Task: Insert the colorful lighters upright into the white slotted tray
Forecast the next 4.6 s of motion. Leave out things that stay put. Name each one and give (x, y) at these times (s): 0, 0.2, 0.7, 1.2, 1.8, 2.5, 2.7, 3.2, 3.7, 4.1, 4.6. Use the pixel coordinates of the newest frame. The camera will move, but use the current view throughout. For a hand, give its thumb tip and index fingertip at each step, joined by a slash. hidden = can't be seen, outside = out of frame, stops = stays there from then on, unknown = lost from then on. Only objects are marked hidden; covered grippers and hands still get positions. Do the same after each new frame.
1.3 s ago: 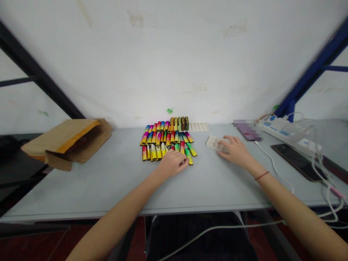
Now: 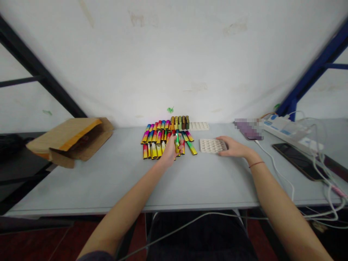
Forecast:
white slotted tray: (213, 146) (210, 147) (205, 149) stops
green and yellow lighter: (177, 140) (176, 140) (174, 142) (170, 141) (178, 139) (212, 137) stops
purple and yellow lighter: (189, 136) (189, 136) (189, 136) (189, 136) (189, 136) (189, 136) (189, 136) (191, 134) (193, 132) (196, 128) (188, 133)
left hand: (178, 134)/(180, 136) (172, 127)/(178, 140) (173, 133)/(175, 145) (168, 131)/(171, 143) (176, 129)/(178, 134) (212, 137)/(214, 135) (212, 137)/(214, 132) (189, 130)/(187, 133) (194, 134)/(190, 135) (197, 129)/(197, 132) (188, 127)/(190, 135)
right hand: (219, 154)/(214, 140) (216, 155)/(211, 142) (211, 157)/(205, 144) (211, 156)/(205, 143) (212, 157)/(209, 141) stops

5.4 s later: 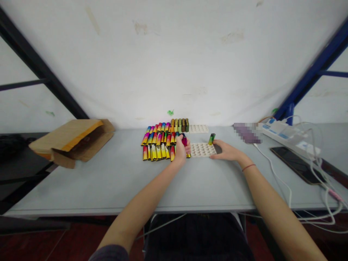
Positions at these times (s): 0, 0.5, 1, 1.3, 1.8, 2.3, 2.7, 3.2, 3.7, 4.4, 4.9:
purple and yellow lighter: (184, 141) (183, 141) (183, 141) (183, 140) (188, 141) (191, 139) (206, 137) (212, 141) (213, 140) stops
left hand: (181, 131)/(185, 144) (178, 131)/(184, 144) (180, 132)/(184, 144) (180, 129)/(184, 143) (183, 126)/(191, 140) (195, 137)/(192, 140) (208, 139)/(207, 138) (213, 142)/(213, 143) (214, 143)/(211, 142) (190, 145)/(184, 146) (192, 149)/(187, 150)

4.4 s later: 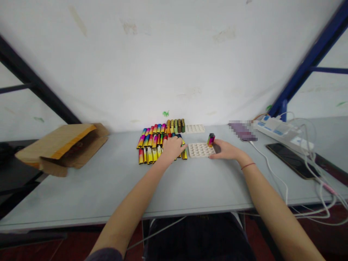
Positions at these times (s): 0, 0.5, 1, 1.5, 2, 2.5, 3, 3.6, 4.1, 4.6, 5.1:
green and yellow lighter: (184, 152) (187, 149) (187, 147) (186, 144) (182, 145) (184, 146) (190, 142) (209, 143) stops

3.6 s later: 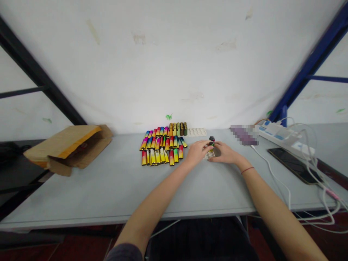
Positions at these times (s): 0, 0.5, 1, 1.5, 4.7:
left hand: (212, 147)/(213, 145) (211, 150)/(211, 146) (186, 142)/(184, 142) (185, 144)/(184, 138) unknown

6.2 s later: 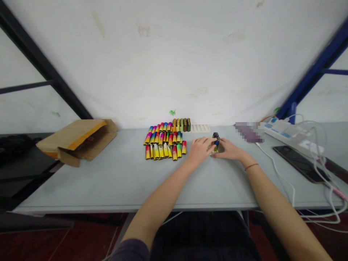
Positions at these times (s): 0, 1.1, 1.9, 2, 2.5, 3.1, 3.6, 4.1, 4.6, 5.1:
white slotted tray: (207, 149) (205, 148) (205, 148) (205, 148) (205, 147) (205, 147) (204, 146) (201, 145) stops
red and yellow lighter: (184, 147) (184, 146) (185, 137) (187, 136) (186, 136) (187, 137) (186, 137) (194, 135) (210, 145) (210, 146)
left hand: (214, 146)/(216, 141) (186, 143)/(181, 145) (187, 129)/(189, 131) (187, 129)/(189, 131) (182, 124)/(189, 137) (184, 132)/(188, 139) (183, 132)/(186, 139) (197, 131)/(196, 132) (210, 145)/(213, 143) (209, 145)/(211, 142)

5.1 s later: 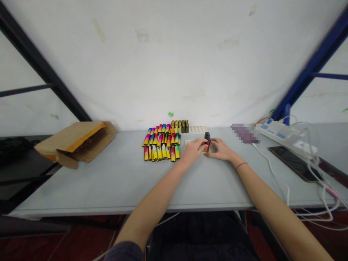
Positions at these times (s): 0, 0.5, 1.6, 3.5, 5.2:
green and yellow lighter: (177, 152) (177, 152) (182, 138) hidden (200, 138)
left hand: (207, 146)/(208, 144) (205, 147)/(209, 141) (188, 135)/(184, 138) unknown

